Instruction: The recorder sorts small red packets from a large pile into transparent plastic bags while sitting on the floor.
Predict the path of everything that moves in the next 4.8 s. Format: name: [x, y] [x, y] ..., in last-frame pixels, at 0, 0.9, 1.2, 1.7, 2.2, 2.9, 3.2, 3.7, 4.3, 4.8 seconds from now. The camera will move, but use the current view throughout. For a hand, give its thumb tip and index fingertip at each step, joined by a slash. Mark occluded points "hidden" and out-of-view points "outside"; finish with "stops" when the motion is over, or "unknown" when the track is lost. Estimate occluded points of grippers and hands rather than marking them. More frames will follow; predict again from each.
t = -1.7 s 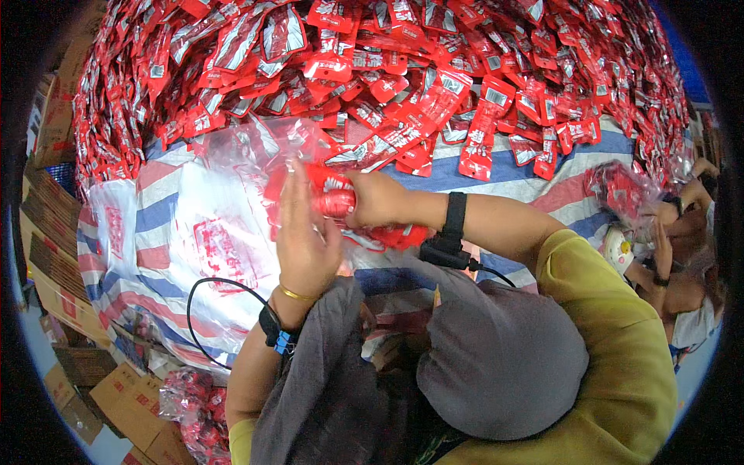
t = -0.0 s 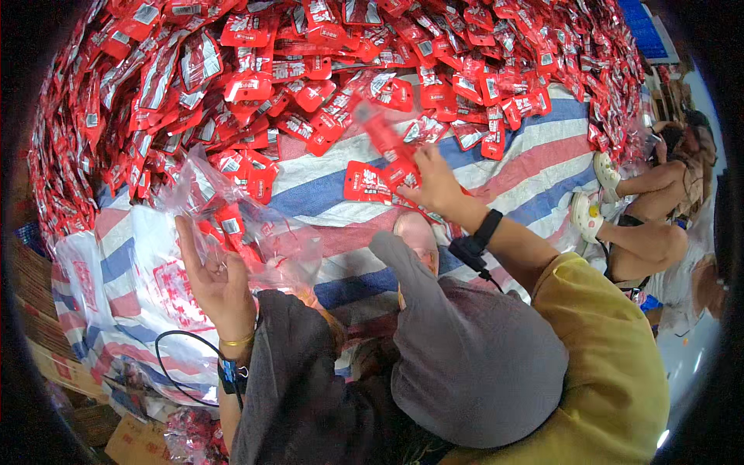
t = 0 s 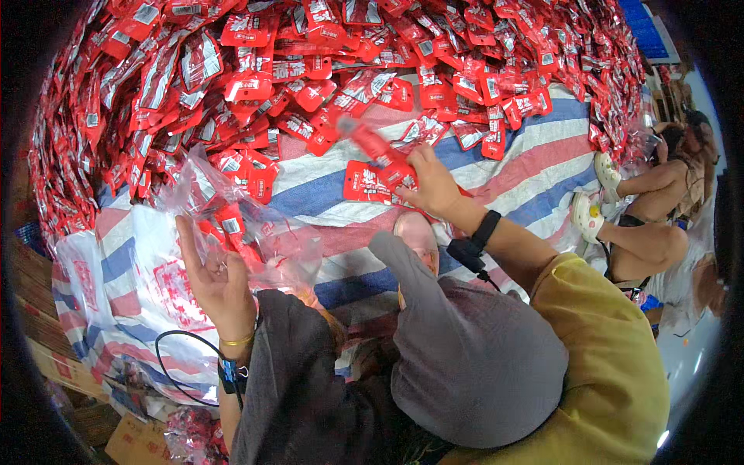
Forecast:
clear plastic bag: [238, 227] [237, 236] [251, 221] [241, 225] [237, 225] [197, 215] [158, 179] [180, 210] [177, 229] [213, 222]
bunch of red packets: [384, 153] [486, 256] [443, 134] [381, 178] [392, 183] [317, 245] [179, 209] [181, 219] [186, 237] [219, 230]
bunch of red packets: hidden hidden hidden hidden hidden hidden hidden hidden [274, 70] [393, 146]
left hand: [230, 258]/[178, 220] [229, 264]/[178, 228] [241, 261]/[191, 218] [242, 259]/[195, 221] [233, 266]/[205, 229] [259, 264]/[209, 201] [275, 270]/[208, 184] [165, 249]/[124, 221] [167, 267]/[131, 244] [211, 253]/[169, 223]
right hand: [398, 192]/[408, 152] [503, 274]/[501, 249] [439, 162]/[450, 137] [397, 219]/[413, 157] [427, 203]/[409, 167] [320, 267]/[323, 237] [190, 235]/[217, 220] [272, 18]/[258, 44] [277, 88]/[282, 79] [419, 187]/[429, 138]

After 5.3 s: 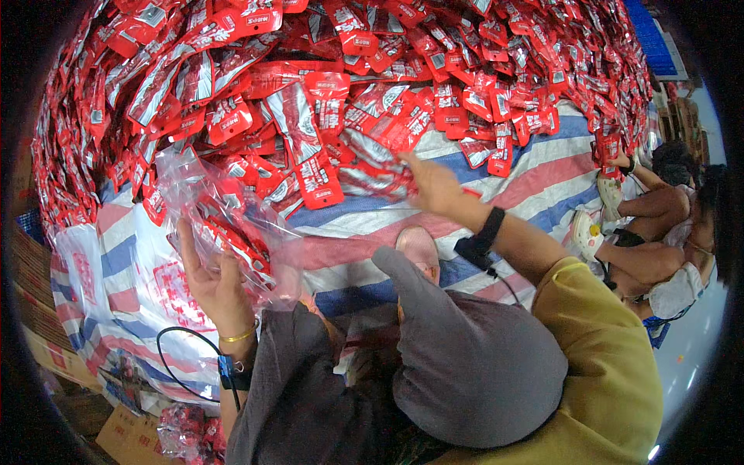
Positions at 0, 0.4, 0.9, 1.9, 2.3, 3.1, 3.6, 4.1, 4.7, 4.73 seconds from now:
clear plastic bag: [227, 227] [227, 231] [223, 239] [180, 218] [161, 231] [187, 213] [180, 227] [206, 251] [218, 240] [218, 239]
bunch of red packets: [232, 238] [233, 240] [226, 253] hidden hidden hidden hidden hidden hidden hidden
bunch of red packets: [378, 163] [380, 163] [403, 163] [231, 237] [180, 264] hidden hidden hidden hidden hidden
bunch of red packets: hidden hidden hidden hidden hidden hidden [249, 19] [403, 171] [399, 182] [399, 180]
left hand: [227, 255]/[184, 221] [226, 257]/[184, 226] [213, 269]/[170, 241] [260, 304]/[209, 241] [220, 311]/[173, 245] [172, 262]/[137, 228] [168, 276]/[135, 244] [184, 291]/[147, 264] [200, 279]/[159, 249] [200, 278]/[159, 248]
right hand: [408, 193]/[402, 154] [419, 180]/[399, 127] [421, 199]/[419, 168] [209, 244]/[210, 235] [212, 257]/[212, 229] outside [242, 8]/[256, 1] [420, 221]/[432, 183] [413, 211]/[425, 164] [413, 209]/[426, 162]

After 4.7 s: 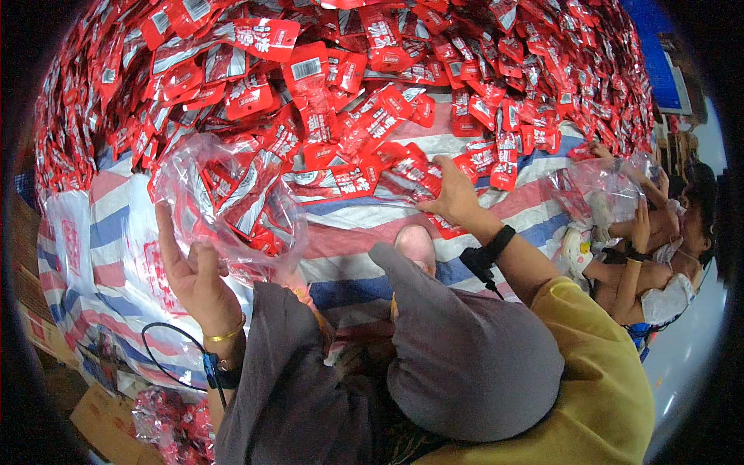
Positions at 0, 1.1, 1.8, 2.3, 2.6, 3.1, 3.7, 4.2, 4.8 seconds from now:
clear plastic bag: [230, 207] [225, 250] [156, 240] [145, 256] [139, 254] [209, 338] [396, 282] [447, 255] [584, 368]
bunch of red packets: [409, 174] [277, 212] [226, 242] [180, 224] [189, 185] [211, 332] hidden hidden hidden
left hand: [206, 246]/[164, 210] [219, 282]/[209, 288] [229, 308]/[193, 243] [209, 327]/[166, 261] [189, 335]/[146, 261] [174, 382]/[124, 270] [340, 339]/[354, 242] [378, 278]/[414, 191] [603, 397]/[629, 367]
right hand: [420, 203]/[437, 160] [277, 240]/[274, 201] [202, 248]/[204, 217] [175, 253]/[191, 227] [181, 212]/[208, 190] [325, 316]/[302, 253] [364, 311]/[364, 285] [475, 283]/[476, 270] [604, 370]/[598, 364]

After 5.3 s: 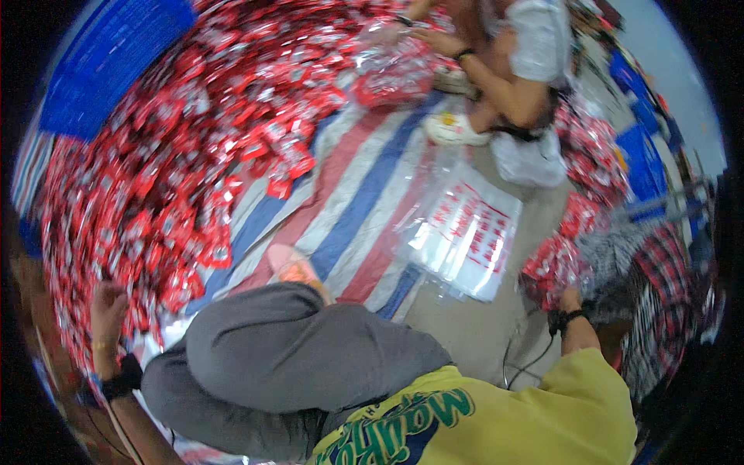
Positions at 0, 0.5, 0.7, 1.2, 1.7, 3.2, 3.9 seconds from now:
clear plastic bag: hidden [196, 372] [196, 372] [196, 372] [195, 376] [203, 343] [197, 341]
bunch of red packets: hidden hidden hidden hidden [209, 210] [234, 247] [231, 209]
left hand: [126, 305]/[123, 296] [189, 357]/[183, 349] [196, 352]/[185, 361] [192, 332]/[176, 342] [197, 348]/[183, 360] [183, 326]/[187, 330] [196, 330]/[190, 322]
right hand: [565, 292]/[566, 294] [284, 223]/[288, 220] [193, 160]/[205, 160] [147, 126]/[156, 127] [227, 207]/[228, 199] [237, 257]/[238, 243] [217, 210]/[227, 188]

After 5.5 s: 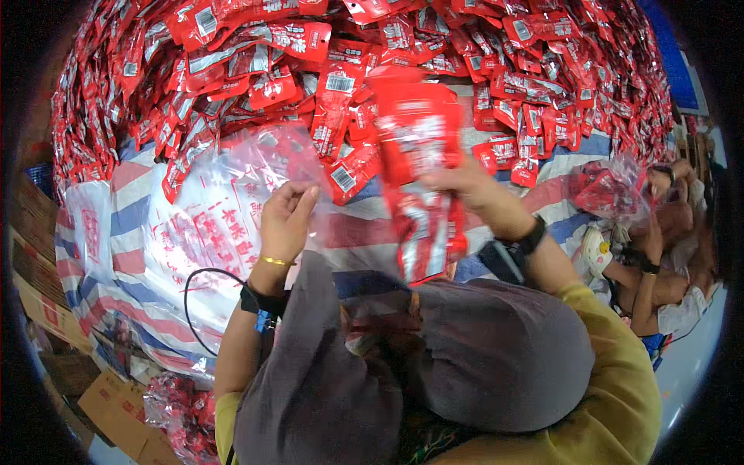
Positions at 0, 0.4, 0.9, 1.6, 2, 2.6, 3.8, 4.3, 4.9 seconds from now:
clear plastic bag: [244, 198] [227, 211] [208, 213] [207, 125] [172, 201] [110, 232] [253, 230] [243, 243] [215, 242]
bunch of red packets: [418, 174] [346, 196] [309, 213] [217, 138] [161, 209] [108, 231] [262, 232] [247, 245] hidden
bunch of red packets: hidden hidden hidden hidden hidden [312, 95] [391, 185] [418, 188] [275, 220]
left hand: [318, 200]/[309, 192] [239, 210]/[233, 204] [256, 224]/[229, 183] [280, 236]/[241, 137] [148, 236]/[107, 213] [122, 308]/[76, 273] [212, 254]/[170, 209] [220, 272]/[168, 222] [272, 310]/[231, 235]
right hand: [421, 178]/[413, 161] [341, 206]/[349, 171] [299, 215]/[291, 194] [186, 155]/[205, 155] [206, 53]/outside [322, 130]/[328, 84] [414, 208]/[403, 174] [424, 211]/[421, 178] [245, 216]/[245, 217]

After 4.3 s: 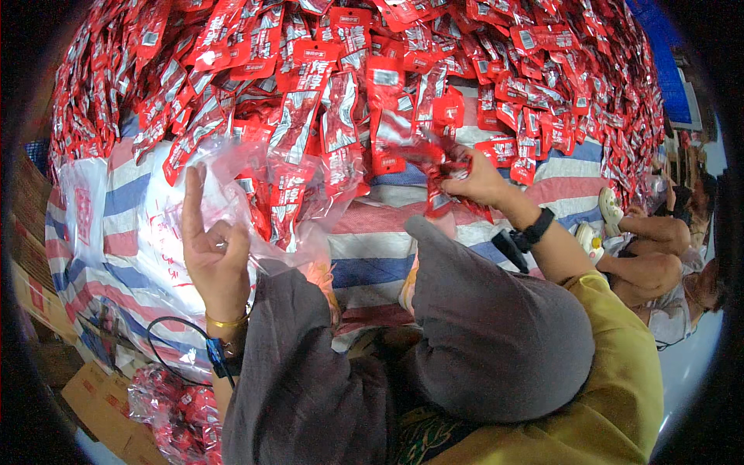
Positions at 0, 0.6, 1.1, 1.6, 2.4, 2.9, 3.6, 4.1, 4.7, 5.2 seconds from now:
clear plastic bag: [273, 198] [246, 190] [222, 214] [222, 225] [233, 206] [233, 198] [236, 198] [238, 200] [225, 171] [224, 194]
bunch of red packets: [436, 169] [299, 185] [236, 215] [224, 214] [239, 194] [239, 187] [239, 190] [239, 194] hidden hidden
bunch of red packets: hidden hidden hidden [308, 122] [382, 150] [351, 166] [430, 118] [403, 138] [231, 156] [236, 172]
left hand: [243, 227]/[191, 168] [298, 271]/[267, 181] [228, 259]/[173, 207] [180, 279]/[138, 258] [215, 256]/[170, 224] [219, 248]/[173, 216] [220, 251]/[183, 221] [235, 242]/[196, 209] [270, 263]/[219, 193] [201, 246]/[161, 221]
right hand: [442, 190]/[439, 160] [270, 177]/[266, 182] [217, 214]/[221, 225] [289, 147]/[306, 93] [374, 159]/[405, 130] [374, 189]/[349, 133] [411, 139]/[429, 118] [395, 166]/[408, 136] [206, 202]/[219, 196] [380, 142]/[357, 111]

